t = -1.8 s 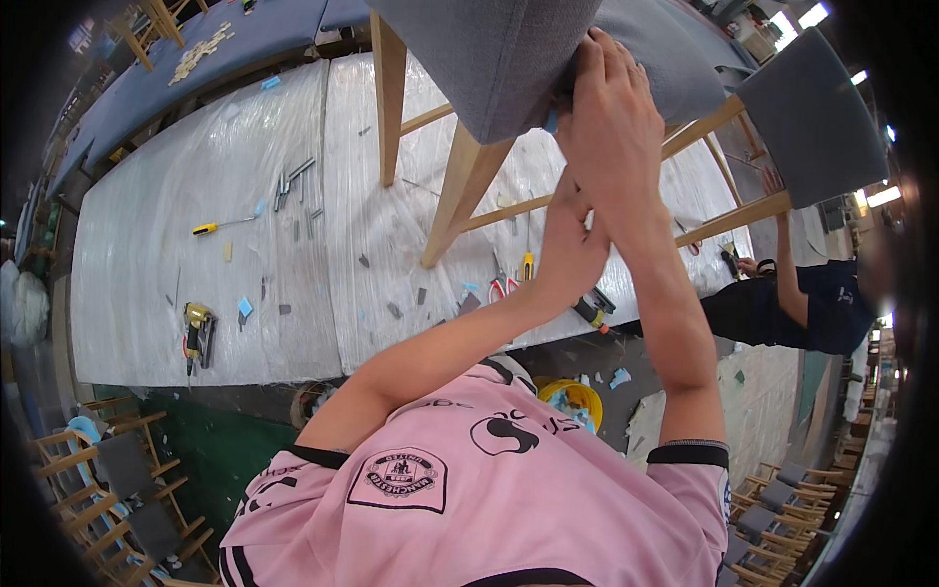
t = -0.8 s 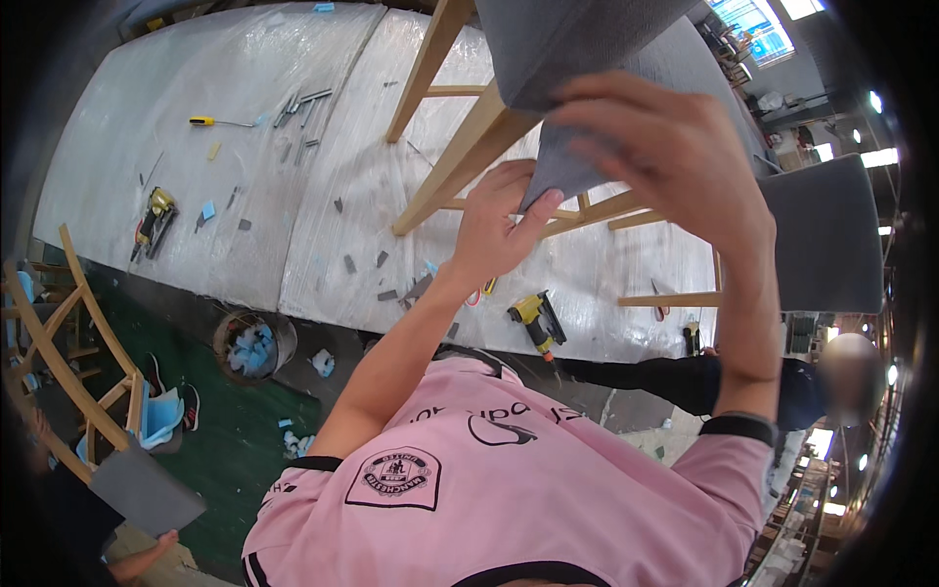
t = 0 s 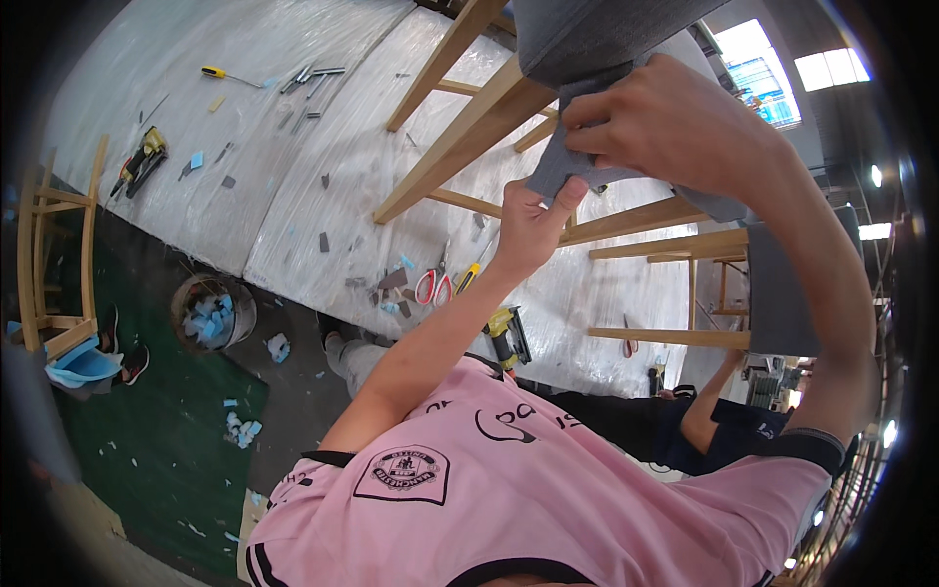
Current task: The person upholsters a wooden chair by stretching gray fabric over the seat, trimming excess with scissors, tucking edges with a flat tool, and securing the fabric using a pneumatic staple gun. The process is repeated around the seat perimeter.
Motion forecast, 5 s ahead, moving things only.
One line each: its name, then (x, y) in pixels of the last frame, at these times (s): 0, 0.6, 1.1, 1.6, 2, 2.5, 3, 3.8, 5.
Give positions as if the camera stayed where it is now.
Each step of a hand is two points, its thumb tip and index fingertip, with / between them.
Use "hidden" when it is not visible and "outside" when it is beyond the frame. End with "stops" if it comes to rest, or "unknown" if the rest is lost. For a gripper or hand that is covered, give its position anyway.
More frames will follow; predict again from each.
gray seat fabric: (660, 117) (663, 133) (662, 137) (638, 134) (668, 150) (646, 136) (667, 135) (689, 147) (664, 153)
left hand: (579, 183)/(575, 207) (586, 188)/(559, 181) (595, 210)/(564, 212) (576, 209)/(548, 214) (547, 190)/(520, 196) (517, 170)/(498, 175) (514, 171)/(492, 185) (571, 235)/(548, 246) (512, 186)/(487, 198)
right hand: (608, 151)/(609, 143) (606, 153)/(579, 143) (664, 143)/(628, 129) (634, 169)/(620, 124) (759, 63)/(745, 42) (688, 46)/(672, 38) (736, 137)/(730, 130) (632, 102)/(669, 67) (773, 174)/(757, 159)

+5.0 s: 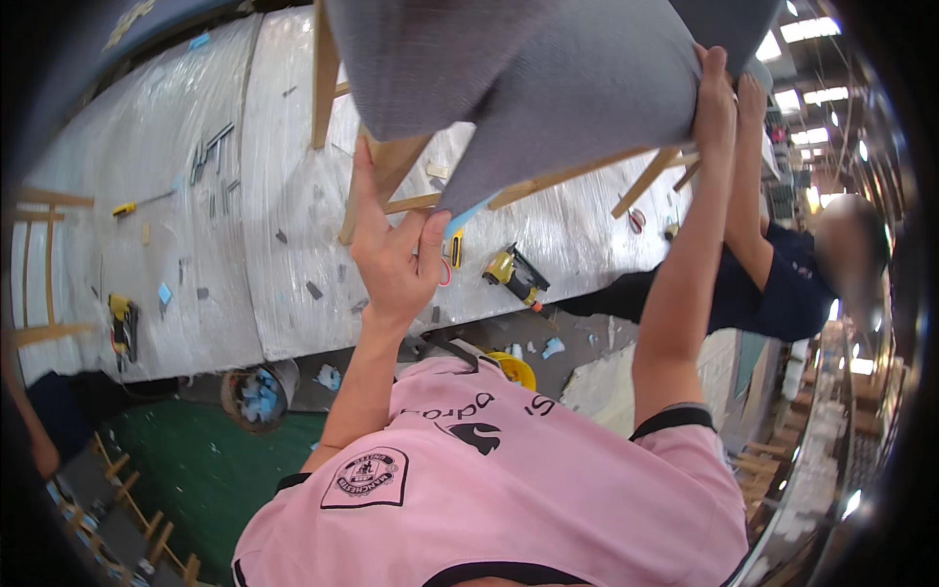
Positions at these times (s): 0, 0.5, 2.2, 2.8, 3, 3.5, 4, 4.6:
wooden chair with gray upholstery: (477, 110) (477, 110) (491, 111) (485, 114) (481, 107) (478, 25) outside (454, 16)
gray seat fabric: (594, 88) (606, 68) (599, 64) (601, 60) (595, 54) (581, 6) outside outside
left hand: (443, 212)/(427, 226) (451, 212)/(431, 216) (521, 117)/(306, 58) (500, 124)/(314, 31) (498, 107)/(304, 25) (445, 27)/outside outside outside
right hand: (733, 59)/(704, 35) (499, 154)/(513, 102) (423, 212)/(415, 182) (434, 159)/(435, 176) (436, 150)/(434, 164) (398, 3)/outside outside (431, 20)/(432, 4)

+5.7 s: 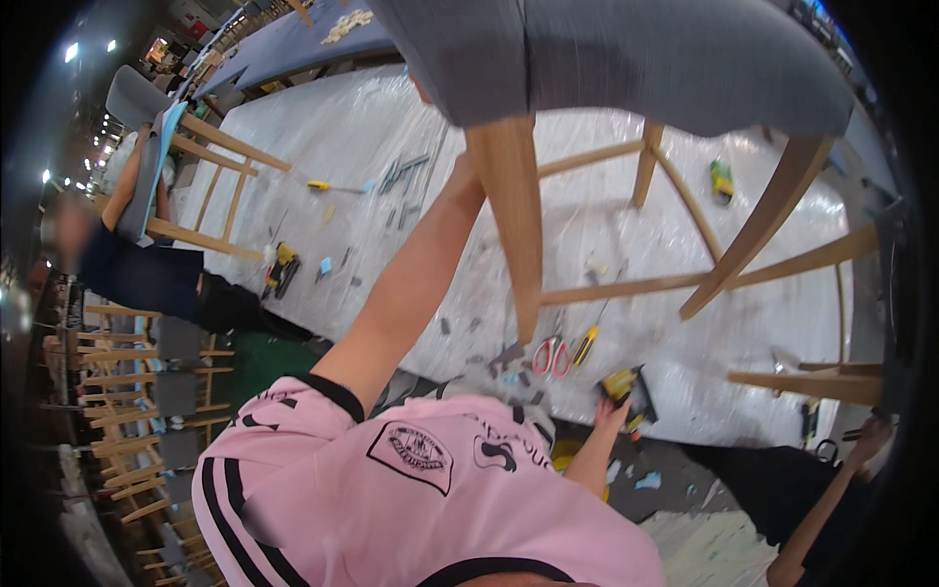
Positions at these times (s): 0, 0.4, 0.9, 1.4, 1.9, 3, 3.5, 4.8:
wooden chair with gray upholstery: (609, 110) (597, 113) (609, 141) (609, 137) (628, 129) (647, 127) (660, 197) (647, 203)
gray seat fabric: (668, 59) (647, 64) (676, 81) (678, 74) (682, 57) (682, 57) (749, 133) (710, 108)
yellow and black pneumatic staple gun: (627, 396) (654, 391) (600, 305) (605, 288) (634, 287) (623, 389) stops
yellow-handled flat tucking tool: (587, 343) (587, 343) (587, 343) (587, 343) (587, 343) (589, 336) (611, 403) (723, 246)
left hand: (535, 100)/(512, 54) (525, 108)/(504, 62) (530, 159)/(521, 117) (535, 165)/(530, 124) (465, 115)/(416, 72) (529, 135)/(401, 72) (660, 175)/(734, 148) (565, 103)/outside
right hand: (632, 395)/(617, 395) (664, 396)/(655, 380) (567, 267)/(593, 215) (579, 247)/(588, 194) (591, 274)/(608, 230) (577, 334)/(593, 323) (607, 393)/(617, 371) (717, 226)/(703, 233)

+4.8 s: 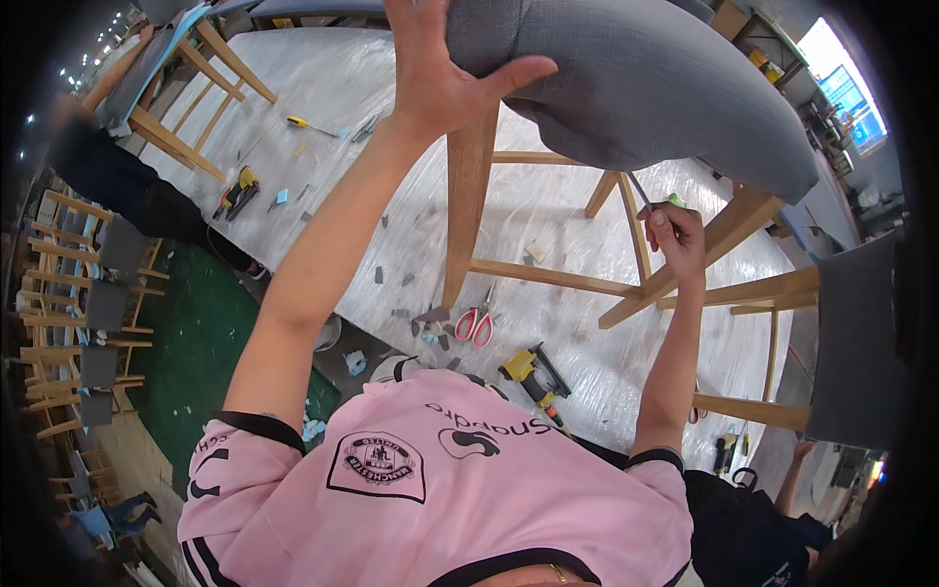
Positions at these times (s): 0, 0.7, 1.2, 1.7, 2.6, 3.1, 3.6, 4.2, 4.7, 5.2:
wooden chair with gray upholstery: (587, 147) (580, 142) (587, 134) (596, 135) (592, 134) (589, 126) (578, 125) (578, 107) (592, 92) (574, 85)
gray seat fabric: (660, 95) (660, 95) (660, 95) (660, 95) (660, 95) (660, 95) (660, 95) (660, 95) (660, 95) (652, 37)
yellow-handled flat tucking tool: (653, 217) (631, 220) (601, 224) (638, 189) (628, 206) (624, 197) (609, 181) (610, 250) (518, 350) (603, 370)
left hand: (538, 49)/outside (534, 71)/outside (564, 107)/outside (557, 105)/outside (555, 120)/outside (555, 111)/outside (554, 103)/outside (528, 52)/outside (503, 14)/outside (668, 23)/outside
right hand: (653, 210)/(639, 219) (644, 205)/(633, 229) (633, 213)/(621, 245) (669, 188)/(658, 220) (648, 209)/(637, 236) (643, 198)/(634, 228) (640, 193)/(625, 219) (615, 260)/(603, 279) (513, 338)/(518, 332) (581, 364)/(598, 355)

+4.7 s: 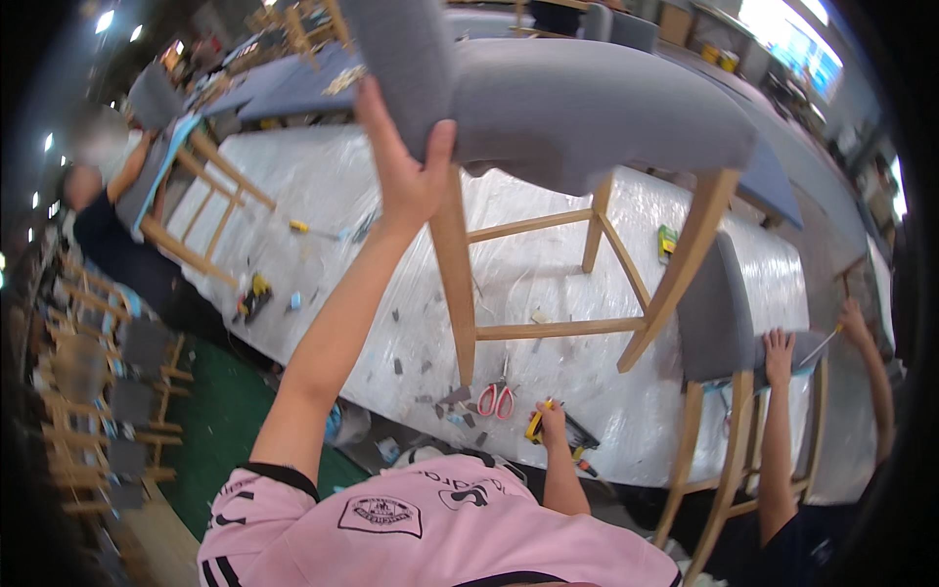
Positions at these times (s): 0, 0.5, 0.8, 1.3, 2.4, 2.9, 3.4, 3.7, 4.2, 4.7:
wooden chair with gray upholstery: (550, 176) (548, 166) (534, 160) (536, 172) (564, 152) (580, 146) (559, 148) (547, 172) (557, 174) (545, 155)
gray seat fabric: (594, 110) (592, 99) (555, 97) (551, 112) (617, 103) (624, 108) (612, 109) (602, 107) (612, 118) (616, 106)
yellow-handled flat tucking tool: (541, 415) (613, 419) (661, 325) (689, 287) (739, 249) (763, 221) (748, 184) (557, 431) (522, 406) (522, 406)
left hand: (458, 124)/(388, 75) (607, 81)/(597, 35) (627, 42)/(620, 40) (647, 52)/(646, 48) (659, 79)/(639, 64) (670, 82)/(644, 63) (673, 124)/(641, 80) (627, 151)/(634, 75) (633, 159)/(670, 86) (656, 160)/(686, 98)
right hand: (536, 404)/(541, 398) (600, 418)/(616, 406) (653, 359)/(668, 323) (689, 312)/(691, 283) (745, 287)/(753, 249) (793, 254)/(777, 224) (770, 275)/(761, 254) (565, 444)/(565, 428) (633, 255)/(629, 246) (662, 170)/(651, 172)

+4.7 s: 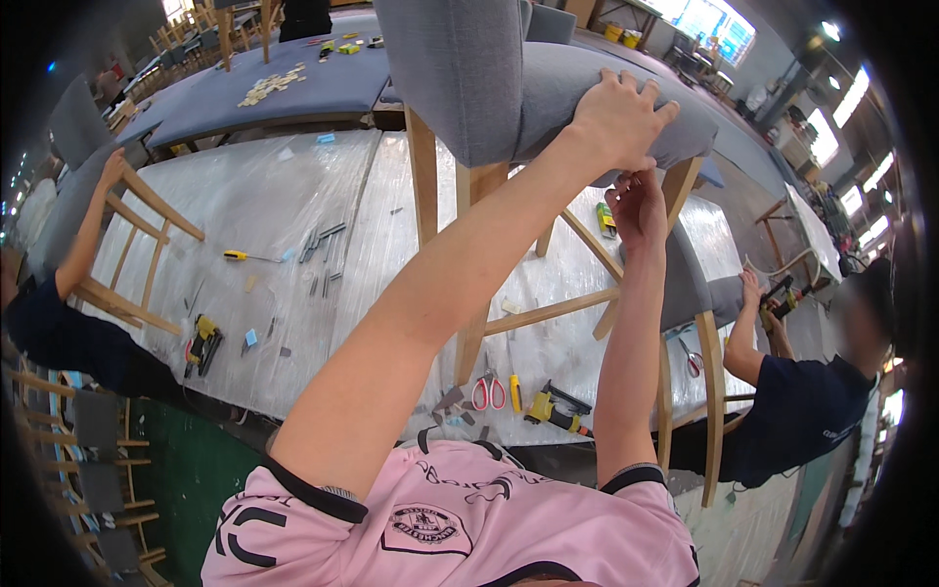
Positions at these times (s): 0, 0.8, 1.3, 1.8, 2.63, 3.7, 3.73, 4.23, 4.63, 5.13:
wooden chair with gray upholstery: (543, 154) (552, 145) (567, 143) (600, 165) (615, 195) (548, 165) (550, 167) (596, 180) (581, 184) (566, 180)
gray seat fabric: (609, 110) (592, 94) (601, 100) (629, 121) (640, 135) (564, 106) (567, 109) (613, 121) (606, 117) (594, 124)
yellow and black pneumatic staple gun: (559, 409) (559, 409) (564, 407) (658, 367) (733, 243) (713, 229) (711, 229) (707, 213) (714, 220) (712, 203)
left hand: (646, 157)/(672, 106) (669, 87)/(627, 44) (671, 117)/(661, 59) (678, 147)/(696, 91) (680, 161)/(726, 130) (656, 130)/(672, 77) (655, 131)/(674, 79) (664, 144)/(700, 96) (640, 141)/(707, 111) (690, 111)/(649, 60)
right hand: (644, 163)/(634, 165) (548, 417)/(537, 429) (545, 404)/(537, 409) (631, 368)/(621, 354) (683, 221)/(690, 205) (660, 213)/(671, 194) (658, 212)/(668, 192) (651, 207)/(665, 186) (651, 217)/(662, 200) (657, 202)/(668, 181)

